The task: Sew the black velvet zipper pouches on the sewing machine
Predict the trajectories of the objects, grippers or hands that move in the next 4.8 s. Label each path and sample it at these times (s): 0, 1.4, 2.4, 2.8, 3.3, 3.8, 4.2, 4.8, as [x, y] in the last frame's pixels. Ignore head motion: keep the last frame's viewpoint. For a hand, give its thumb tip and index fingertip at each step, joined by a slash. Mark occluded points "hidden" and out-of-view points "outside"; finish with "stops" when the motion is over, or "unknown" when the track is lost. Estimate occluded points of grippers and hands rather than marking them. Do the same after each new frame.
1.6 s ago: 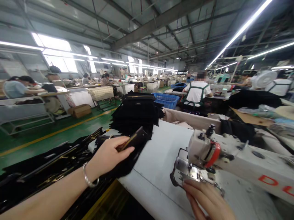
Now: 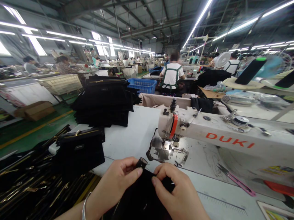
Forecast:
black velvet zipper pouch: [140, 197] [144, 145] [144, 145] [145, 146] stops
left hand: [145, 170]/[145, 174] [158, 150]/[165, 147] [160, 160]/[165, 151] [155, 162]/[164, 158] [157, 157]/[164, 155] [158, 157]/[164, 155] [158, 163]/[166, 164] [159, 162]/[164, 164]
right hand: [158, 180]/[160, 185] [165, 160]/[159, 158] [167, 162]/[161, 160] [175, 154]/[173, 151] [166, 168]/[162, 163] [166, 168]/[163, 168] [167, 167]/[164, 170] [167, 169]/[162, 164]

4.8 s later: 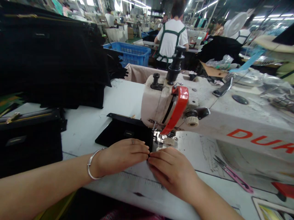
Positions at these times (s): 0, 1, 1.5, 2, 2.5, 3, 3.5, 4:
black velvet zipper pouch: [126, 134] [129, 115] [130, 114] [124, 119] [127, 137] [132, 160] [131, 159] [131, 156]
left hand: [143, 158]/[149, 159] [150, 131]/[152, 130] [150, 130]/[151, 130] [146, 131]/[152, 133] unknown
right hand: [153, 167]/[147, 162] [154, 157]/[148, 145] [153, 156]/[148, 146] [154, 157]/[148, 146] [155, 161]/[145, 149] [146, 207]/[143, 208] [148, 210]/[142, 208] [149, 212]/[141, 206]

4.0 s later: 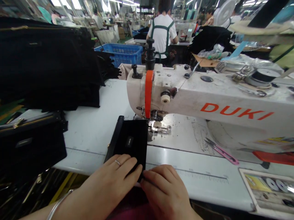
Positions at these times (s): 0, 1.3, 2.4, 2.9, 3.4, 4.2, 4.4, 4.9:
black velvet zipper pouch: [129, 144] [130, 142] [133, 119] [134, 110] [133, 107] [121, 136] [122, 127] [123, 119]
left hand: [126, 175]/[140, 169] [134, 173]/[142, 175] [140, 142]/[146, 143] [144, 126]/[146, 130] [143, 122]/[147, 124] [139, 156]/[148, 147] [144, 151]/[148, 138] [144, 136]/[147, 132]
right hand: [146, 186]/[140, 183] [150, 184]/[143, 181] [150, 151]/[144, 145] [151, 141]/[148, 130] [151, 140]/[148, 131] [155, 144]/[145, 140] [156, 142]/[147, 137] [158, 138]/[152, 134]

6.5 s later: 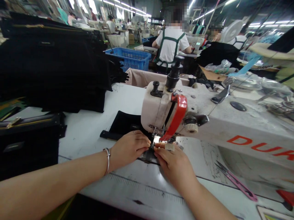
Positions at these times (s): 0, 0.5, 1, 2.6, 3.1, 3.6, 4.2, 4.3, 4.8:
black velvet zipper pouch: [127, 126] [129, 123] [128, 122] outside hidden hidden hidden hidden hidden
black velvet zipper pouch: [22, 151] [22, 151] [22, 151] [22, 151] [25, 156] outside outside outside outside
left hand: [150, 145]/[151, 147] [151, 140]/[152, 141] [151, 138]/[152, 140] outside [34, 132]/[48, 115] outside [82, 214]/[98, 185] [92, 216]/[104, 182] [99, 211]/[112, 190]
right hand: [158, 152]/[153, 152] [160, 148]/[154, 146] [160, 148]/[153, 144] unknown

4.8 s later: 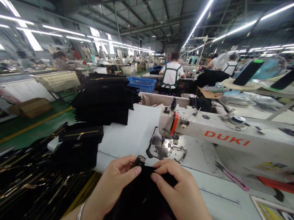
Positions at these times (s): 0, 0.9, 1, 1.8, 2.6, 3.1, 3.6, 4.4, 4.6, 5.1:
black velvet zipper pouch: [142, 197] [138, 147] [140, 142] [142, 142] [144, 142] [145, 142] [146, 139] [147, 137] [147, 134] [148, 129]
left hand: [142, 169]/[145, 164] [157, 139]/[157, 138] [161, 135]/[161, 135] [159, 147]/[164, 144] [159, 164]/[163, 155] [157, 157]/[164, 155] [158, 155]/[164, 154] [157, 153]/[162, 154] [159, 149]/[164, 149] [162, 141]/[163, 142]
right hand: [156, 175]/[155, 179] [157, 156]/[155, 156] [163, 152]/[160, 152] [164, 158]/[161, 160] [179, 162]/[168, 160] [165, 165]/[162, 165] [165, 162]/[162, 161] [166, 162]/[163, 156] [166, 160]/[163, 153] [166, 159]/[162, 152]

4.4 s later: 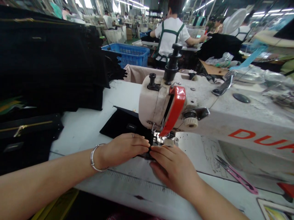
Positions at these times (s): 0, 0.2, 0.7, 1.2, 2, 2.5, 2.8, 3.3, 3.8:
black velvet zipper pouch: [129, 128] [130, 123] [130, 116] [123, 171] [129, 156] [128, 157] [129, 156] [133, 144] [136, 128]
left hand: [142, 150]/[150, 150] [146, 144]/[152, 144] [150, 132]/[152, 133] [143, 141]/[152, 142] [132, 204]/[145, 192] [129, 200]/[136, 203] [128, 206]/[138, 204] [134, 181]/[145, 180] [142, 154]/[149, 152]
right hand: [154, 163]/[149, 154] [154, 159]/[150, 149] [154, 158]/[150, 147] [156, 159]/[148, 147] [144, 208]/[140, 202] [143, 213]/[137, 211] [143, 211]/[137, 209] [146, 195]/[141, 184] [154, 167]/[149, 157]

